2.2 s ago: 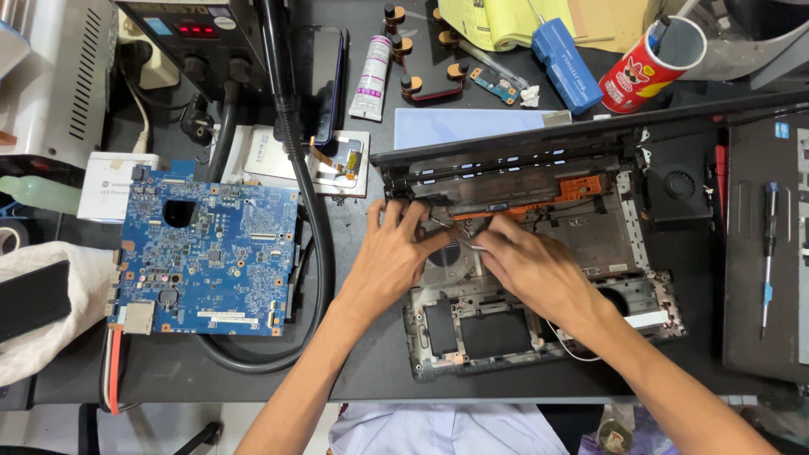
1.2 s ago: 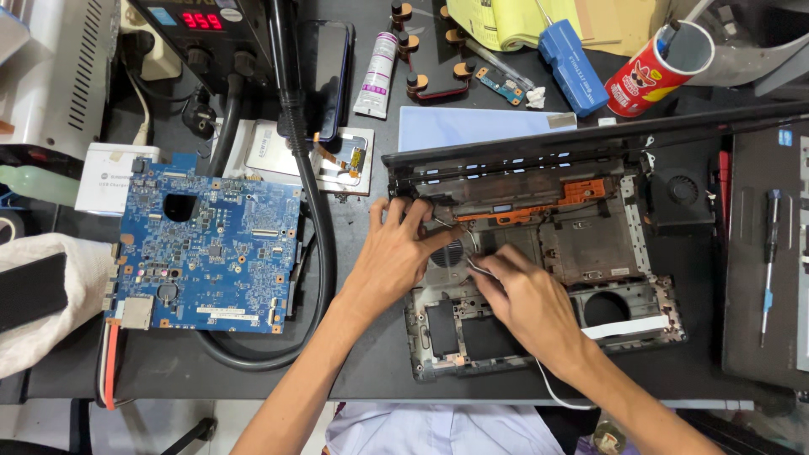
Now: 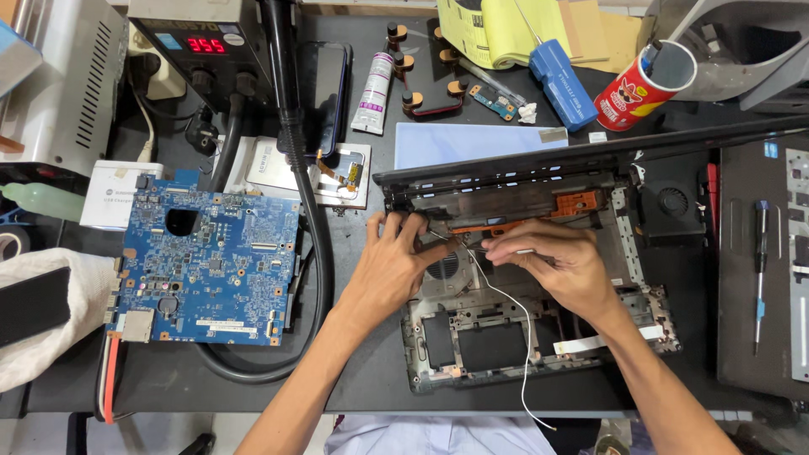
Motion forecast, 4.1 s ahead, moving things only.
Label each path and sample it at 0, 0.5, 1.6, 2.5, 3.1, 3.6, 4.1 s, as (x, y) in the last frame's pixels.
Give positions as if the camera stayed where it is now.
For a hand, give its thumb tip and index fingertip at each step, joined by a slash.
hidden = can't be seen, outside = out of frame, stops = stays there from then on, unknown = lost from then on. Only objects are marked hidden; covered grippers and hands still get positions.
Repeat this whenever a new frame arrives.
metal tweezers: (516, 252) (513, 255) (727, 147) (723, 207) (557, 243) (483, 259) (478, 258)
thin white wire: (525, 310) (525, 310) (525, 310) (465, 305) (435, 287) (435, 284) (432, 293)
left hand: (420, 263)/(455, 241) (419, 263)/(454, 241) (404, 264)/(446, 245) (440, 278)/(456, 259) (427, 272)/(443, 251) (428, 275)/(442, 255) (433, 275)/(446, 245)
right hand: (503, 263)/(496, 254) (501, 265)/(491, 259) (660, 142)/(693, 119) (668, 169)/(708, 132) (574, 234)/(567, 213) (494, 260)/(465, 236) (485, 255)/(462, 234)

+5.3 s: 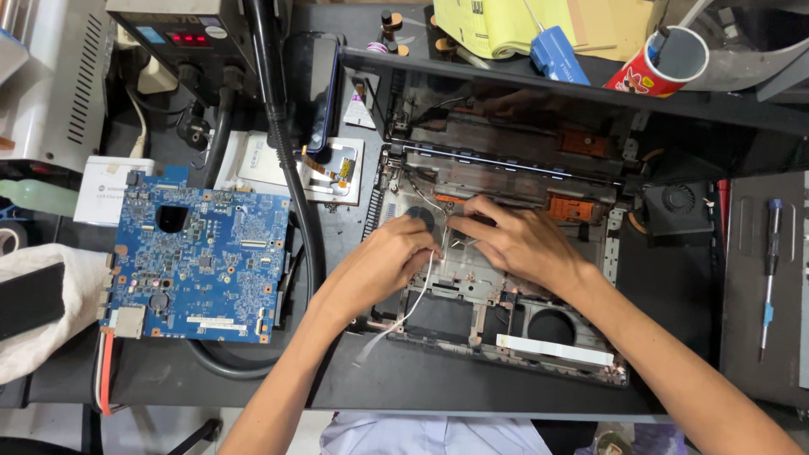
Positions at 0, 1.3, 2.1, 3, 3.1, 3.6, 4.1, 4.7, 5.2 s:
metal tweezers: (468, 244) (474, 273) (474, 273) (474, 274) (472, 273) (471, 253) (469, 232) (473, 240) (472, 240)
thin white wire: (425, 286) (426, 286) (439, 256) (428, 283) stops
left hand: (426, 260)/(433, 253) (427, 264)/(425, 257) (421, 288)/(426, 272) (425, 268)/(423, 260) (423, 265)/(423, 259) (420, 275)/(426, 267) stops
right hand: (476, 243)/(453, 223) (477, 279)/(450, 253) (478, 278)/(450, 252) (478, 278)/(451, 253) (478, 279)/(452, 253) (487, 256)/(459, 241) (468, 239)/(453, 237) (468, 245)/(456, 243) (468, 245)/(456, 244)

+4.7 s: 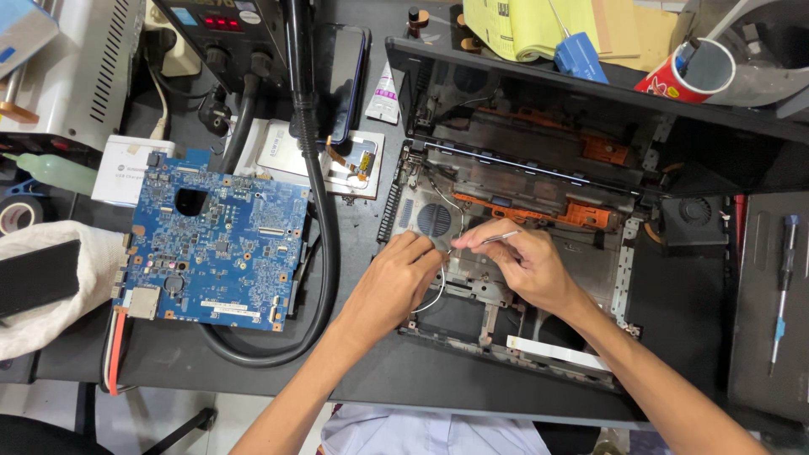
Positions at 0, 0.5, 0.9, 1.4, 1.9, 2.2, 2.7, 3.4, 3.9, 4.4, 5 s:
metal tweezers: (489, 240) (488, 240) (485, 246) (485, 248) (486, 247) (478, 261) (466, 283) (467, 280) (468, 274) stops
thin white wire: (442, 281) (442, 279) (443, 281) (445, 272) (413, 283) (411, 294) (415, 300) (427, 292) (425, 278) (421, 245) (417, 254)
left hand: (435, 271)/(440, 261) (436, 271)/(438, 262) (440, 269)/(440, 261) (441, 259)/(437, 254) (414, 268)/(415, 259) (413, 276)/(413, 267) (415, 289)/(419, 273) (422, 317)/(438, 304) (396, 267)/(407, 254) (401, 247)/(403, 236) (407, 275)/(406, 262)
right hand: (483, 245)/(472, 242) (483, 245)/(471, 243) (477, 250)/(467, 247) (478, 253)/(467, 246) (475, 253)/(467, 250) (483, 266)/(460, 253) (464, 278)/(446, 254) (462, 274)/(444, 252) (464, 277)/(444, 255) (464, 278)/(443, 253) (457, 272)/(445, 254)

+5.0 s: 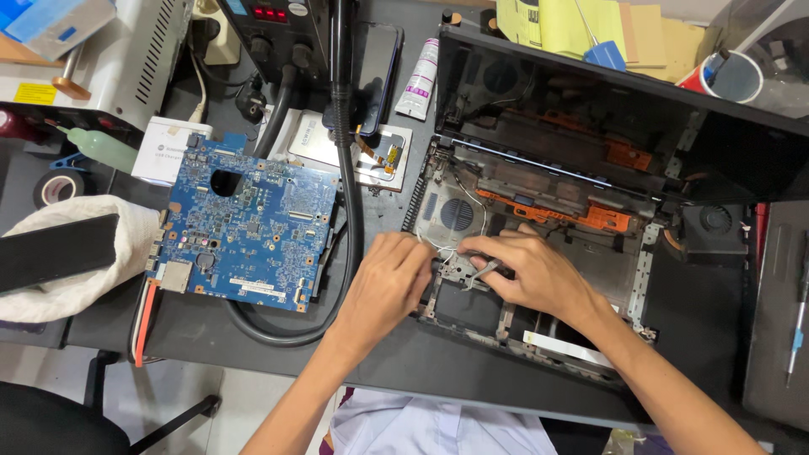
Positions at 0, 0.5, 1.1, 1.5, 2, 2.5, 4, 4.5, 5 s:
metal tweezers: (487, 269) (486, 268) (482, 265) (469, 258) (466, 261) (476, 257) (467, 256) (457, 249) (461, 252)
thin white wire: (437, 248) (434, 259) (448, 246) (445, 254) (450, 258) (454, 263) (450, 252) (441, 263) (440, 269)
left hand: (427, 267)/(427, 254) (402, 270)/(417, 244) (414, 270)/(431, 250) (403, 266)/(408, 232) (388, 287)/(386, 256) (411, 294)/(411, 271) (408, 284)/(416, 275) (412, 318)/(425, 289) (417, 319)/(426, 303)
right hand: (475, 269)/(463, 250) (475, 267)/(465, 248) (470, 265)/(464, 250) (455, 267)/(448, 250) (466, 284)/(458, 258) (478, 270)/(453, 245) (466, 274)/(452, 257) (451, 264)/(448, 254) (452, 269)/(449, 255)

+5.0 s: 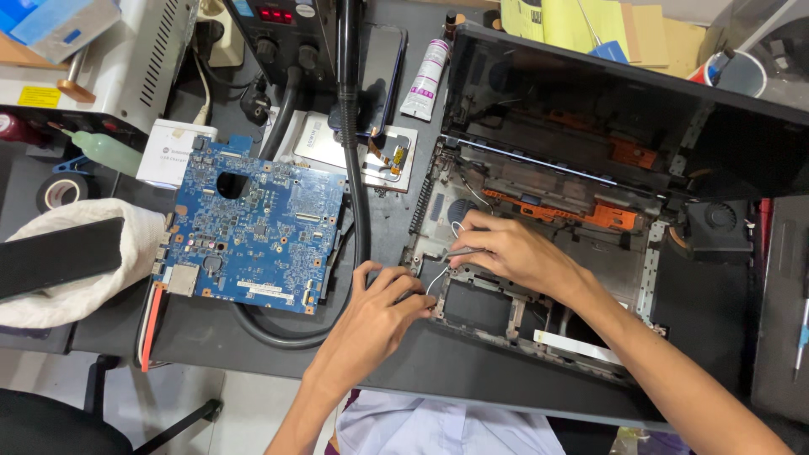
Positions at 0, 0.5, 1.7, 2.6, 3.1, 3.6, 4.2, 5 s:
metal tweezers: (465, 252) (493, 236) (496, 255) (502, 236) (500, 246) stops
thin white wire: (445, 269) (444, 274) (465, 248) (467, 246) (465, 249) (462, 252) (442, 281) (449, 262)
left hand: (423, 319)/(431, 303) (374, 306)/(381, 309) (439, 282)/(457, 254) (441, 282)/(457, 249) (441, 274)/(455, 253) (435, 283)/(452, 257) (372, 325)/(381, 314) (403, 302)/(422, 279)
right hand: (457, 269)/(453, 255) (476, 248)/(465, 239) (494, 267)/(485, 250) (491, 246)/(494, 235) (483, 256)/(484, 244) (485, 253)/(488, 240) stops

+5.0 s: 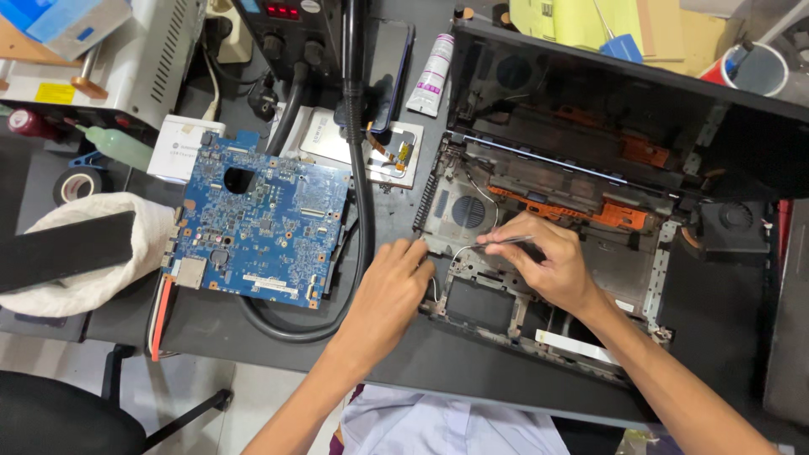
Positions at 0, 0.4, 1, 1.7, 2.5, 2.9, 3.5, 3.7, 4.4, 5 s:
metal tweezers: (507, 240) (508, 239) (505, 236) (452, 263) (445, 259) (444, 260) (438, 261) (436, 261) (452, 274) (453, 273)
thin white wire: (453, 259) (453, 262) (450, 255) (423, 271) (422, 267) (423, 267) (422, 266) (421, 267) (443, 281) (446, 281)
left hand: (405, 297)/(425, 275) (439, 301)/(446, 294) (409, 301)/(410, 294) (426, 280)/(411, 242) (412, 267)/(407, 223) (406, 260)/(410, 222) (415, 256)/(413, 227) (417, 261)/(414, 225) (407, 260)/(406, 235) (410, 264)/(409, 239)
right hand: (491, 249)/(495, 240) (492, 246)/(496, 237) (491, 246)/(496, 235) (469, 279)/(457, 250) (464, 272)/(463, 256) (457, 267)/(460, 257) (453, 267)/(455, 259) (451, 271)/(456, 260) (465, 287)/(459, 271) (468, 286)/(461, 269)

